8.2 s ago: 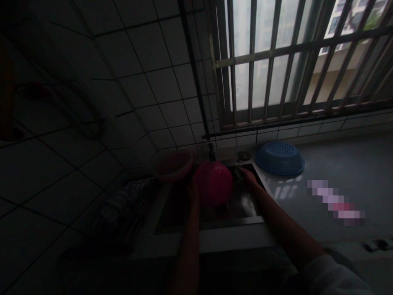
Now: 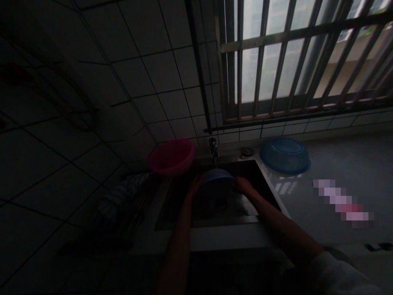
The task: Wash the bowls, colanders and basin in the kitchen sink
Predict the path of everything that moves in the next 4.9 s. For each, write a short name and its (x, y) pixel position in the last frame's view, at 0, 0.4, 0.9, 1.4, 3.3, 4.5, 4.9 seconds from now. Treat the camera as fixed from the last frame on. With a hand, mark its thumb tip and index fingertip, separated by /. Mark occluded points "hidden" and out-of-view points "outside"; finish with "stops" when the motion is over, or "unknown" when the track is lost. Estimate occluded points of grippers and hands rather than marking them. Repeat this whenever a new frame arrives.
blue plastic colander: (216, 184) (224, 182) (226, 182) (222, 183) (226, 185) (223, 188) (220, 191)
left hand: (205, 175)/(204, 175) (212, 179)/(211, 174) (214, 181)/(214, 174) (209, 174)/(208, 173) (215, 176)/(222, 166) (210, 183)/(214, 173) (207, 182)/(213, 172)
right hand: (233, 185)/(235, 182) (242, 179)/(244, 181) (244, 178)/(246, 181) (240, 179)/(240, 183) (218, 162)/(217, 160) (212, 163)/(211, 162) (209, 163)/(210, 164)

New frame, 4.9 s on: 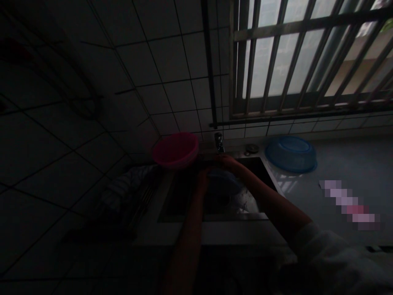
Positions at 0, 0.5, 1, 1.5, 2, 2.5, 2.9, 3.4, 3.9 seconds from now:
green dish sponge: hidden (224, 160) (225, 158) (231, 165) (236, 171) (238, 170) (234, 172) (228, 175) (223, 179)
blue plastic colander: (223, 186) (227, 183) (231, 184) (212, 190) (204, 188) (207, 188) (209, 188) (208, 189) (219, 187)
left hand: (210, 176)/(216, 167) (213, 176)/(220, 167) (227, 176)/(234, 170) (200, 179)/(201, 172) (196, 176)/(197, 173) (198, 176)/(200, 173) (200, 175)/(201, 173) (200, 176)/(201, 174) (209, 174)/(209, 173)
right hand: (213, 158)/(214, 159) (221, 154)/(225, 164) (224, 156)/(224, 157) (220, 143)/(218, 135) (233, 164)/(232, 162) (235, 163)/(236, 164) (235, 159)/(238, 170) (235, 159)/(238, 172) (221, 178)/(217, 177)

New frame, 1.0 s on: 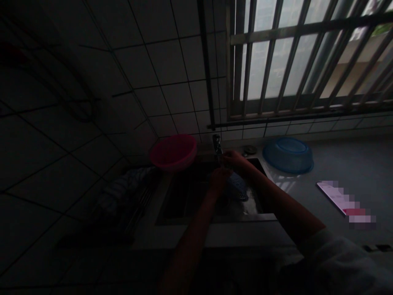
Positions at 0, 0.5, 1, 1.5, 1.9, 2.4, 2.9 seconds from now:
green dish sponge: (223, 160) (229, 166) (235, 173) (236, 171) (232, 173) (227, 177) (221, 180)
blue plastic colander: (230, 185) (211, 192) (203, 190) (206, 190) (207, 190) (207, 190) (218, 188)
left hand: (225, 177)/(232, 172) (198, 181)/(200, 174) (195, 177)/(196, 174) (196, 178)/(199, 175) (198, 177)/(200, 175) (198, 178)/(199, 175) (207, 176)/(207, 175)
right hand: (222, 158)/(222, 159) (218, 145)/(216, 136) (231, 166)/(230, 163) (233, 164)/(234, 166) (233, 160)/(236, 171) (233, 161)/(236, 173) (219, 180)/(215, 179)

